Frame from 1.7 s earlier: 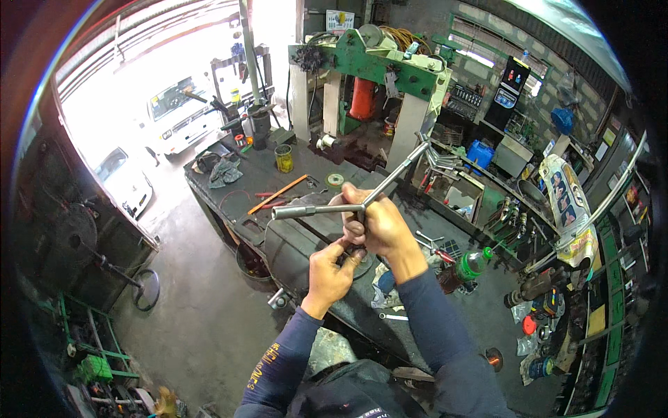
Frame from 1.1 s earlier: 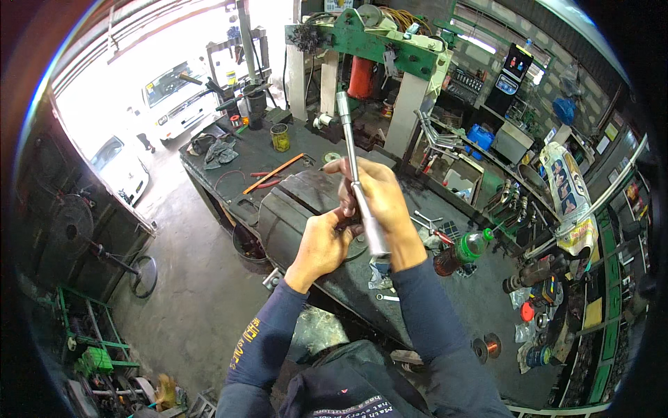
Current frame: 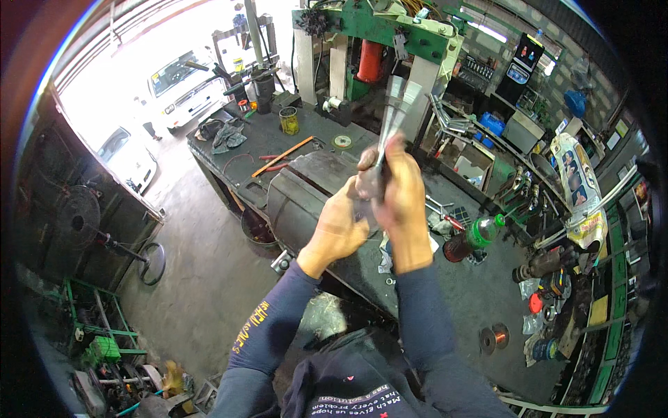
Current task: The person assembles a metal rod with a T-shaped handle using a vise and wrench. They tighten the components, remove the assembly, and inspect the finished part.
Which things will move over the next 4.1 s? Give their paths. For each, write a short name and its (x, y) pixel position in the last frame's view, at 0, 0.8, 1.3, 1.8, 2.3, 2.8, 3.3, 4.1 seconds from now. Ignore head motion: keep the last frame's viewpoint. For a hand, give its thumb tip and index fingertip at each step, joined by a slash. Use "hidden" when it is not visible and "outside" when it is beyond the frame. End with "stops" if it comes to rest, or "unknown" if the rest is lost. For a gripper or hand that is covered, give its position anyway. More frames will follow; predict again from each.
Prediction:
Y-shaped metal socket wrench: (378, 170) (393, 167) (364, 171) (376, 166) (381, 159) (372, 161) (370, 158) (378, 164)
left hand: (374, 209)/(370, 183) (370, 207)/(365, 189) (364, 209)/(356, 196) (364, 205)/(354, 205) (360, 202)/(358, 189) (371, 205)/(367, 192) (359, 204)/(356, 197) (364, 211)/(370, 186)
right hand: (402, 136)/(361, 161) (403, 129)/(366, 153) (393, 162)/(365, 160) (366, 174)/(382, 154) (383, 163)/(376, 148) (346, 179)/(385, 149) (369, 135)/(347, 149) (378, 136)/(359, 147)

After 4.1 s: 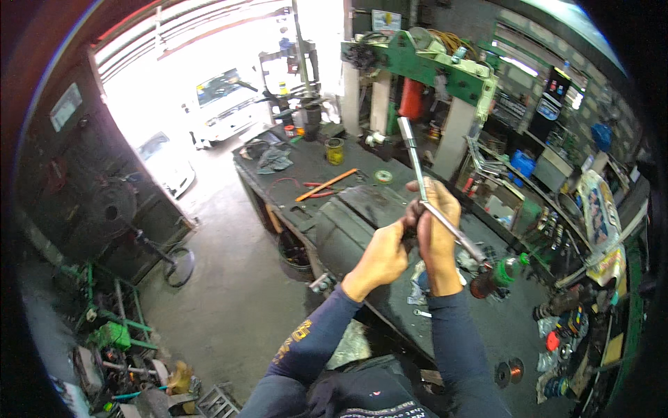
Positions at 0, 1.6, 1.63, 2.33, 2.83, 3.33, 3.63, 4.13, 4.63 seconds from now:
Y-shaped metal socket wrench: (425, 203) (433, 203) (432, 203) (430, 193) (424, 194) (436, 199) (429, 191) (427, 194) (431, 187)
left hand: (407, 244)/(414, 222) (407, 237)/(411, 218) (407, 237)/(413, 218) (421, 241)/(416, 222) (408, 237)/(406, 226) (414, 237)/(413, 223) (416, 233)/(415, 220) stops
right hand: (428, 179)/(410, 187) (431, 180)/(415, 192) (430, 180)/(414, 191) (429, 167)/(407, 189) (413, 208)/(433, 184) (429, 202)/(437, 184) (425, 160)/(408, 190) (429, 163)/(406, 181) (435, 178)/(416, 177)

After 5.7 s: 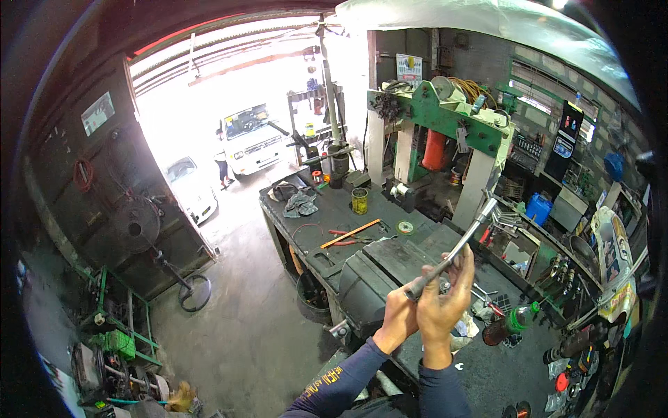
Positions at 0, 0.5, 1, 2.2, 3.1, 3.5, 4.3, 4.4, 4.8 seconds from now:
Y-shaped metal socket wrench: (447, 263) (449, 255) (446, 253) (439, 252) (452, 250) (448, 255) (449, 251) (454, 251) (461, 252)
right hand: (430, 267)/(463, 246) (451, 241)/(439, 234) (442, 227)/(428, 247) (440, 222)/(419, 242) (472, 228)/(449, 249) (462, 253)/(448, 243) (461, 245)/(444, 236) (469, 235)/(445, 241) (454, 259)/(461, 240)

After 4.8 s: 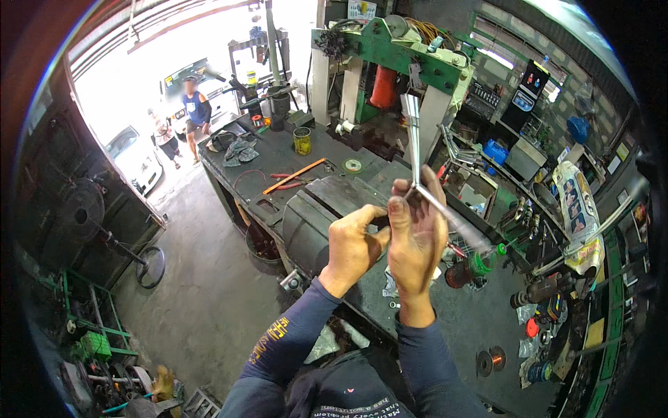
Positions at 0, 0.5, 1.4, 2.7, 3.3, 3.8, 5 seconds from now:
Y-shaped metal socket wrench: (415, 185) (408, 181) (418, 179) (395, 177) (390, 177) (397, 174) (400, 170)
left hand: (392, 225)/(382, 214) (389, 228)/(379, 218) (394, 228)/(390, 209) (377, 229)/(384, 207) (382, 217)/(373, 209) (384, 218)/(380, 206) (384, 224)/(384, 209)
right hand: (408, 191)/(414, 170) (410, 180)/(397, 168) (406, 144)/(390, 181) (406, 159)/(384, 167) (399, 155)/(380, 168) (405, 170)/(397, 163) (409, 175)/(395, 161)

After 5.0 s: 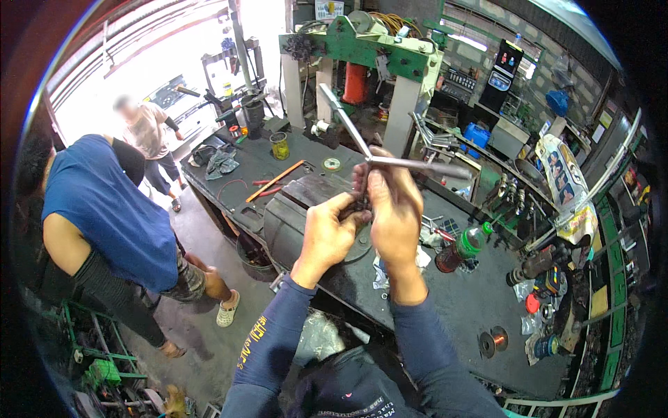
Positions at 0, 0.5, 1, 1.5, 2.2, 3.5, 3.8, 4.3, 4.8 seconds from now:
Y-shaped metal socket wrench: (369, 160) (376, 167) (371, 164) (372, 171) (366, 162) (390, 160) stops
left hand: (360, 216)/(359, 201) (359, 217)/(359, 201) (362, 216)/(363, 197) (362, 216)/(360, 199) (362, 218)/(354, 208) (374, 213)/(372, 198) (375, 207)/(373, 191) (373, 208)/(374, 193) (374, 214)/(373, 195)
right hand: (375, 163)/(362, 152) (386, 169)/(374, 152) (377, 177)/(378, 152) (391, 167)/(368, 162) (362, 128)/(350, 156) (411, 149)/(390, 157) (392, 145)/(376, 154) (393, 134)/(372, 155) (393, 135)/(372, 154)

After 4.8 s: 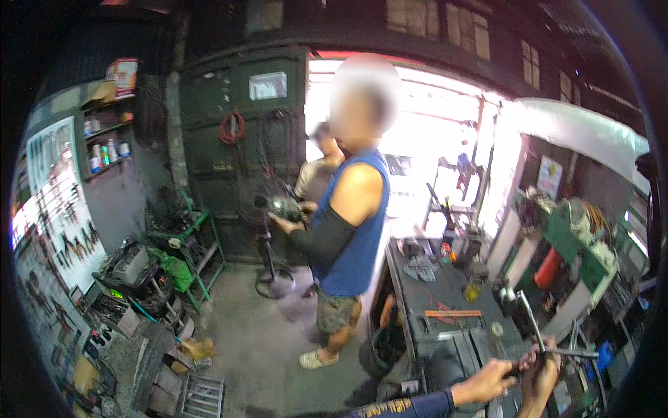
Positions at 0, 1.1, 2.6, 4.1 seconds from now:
left hand: (511, 384)/(519, 372) (516, 381)/(518, 370) (514, 379)/(511, 371) (511, 378)/(513, 358)
right hand: (559, 337)/(540, 343) (549, 362)/(556, 349) (547, 357)/(553, 345) (563, 334)/(543, 335)

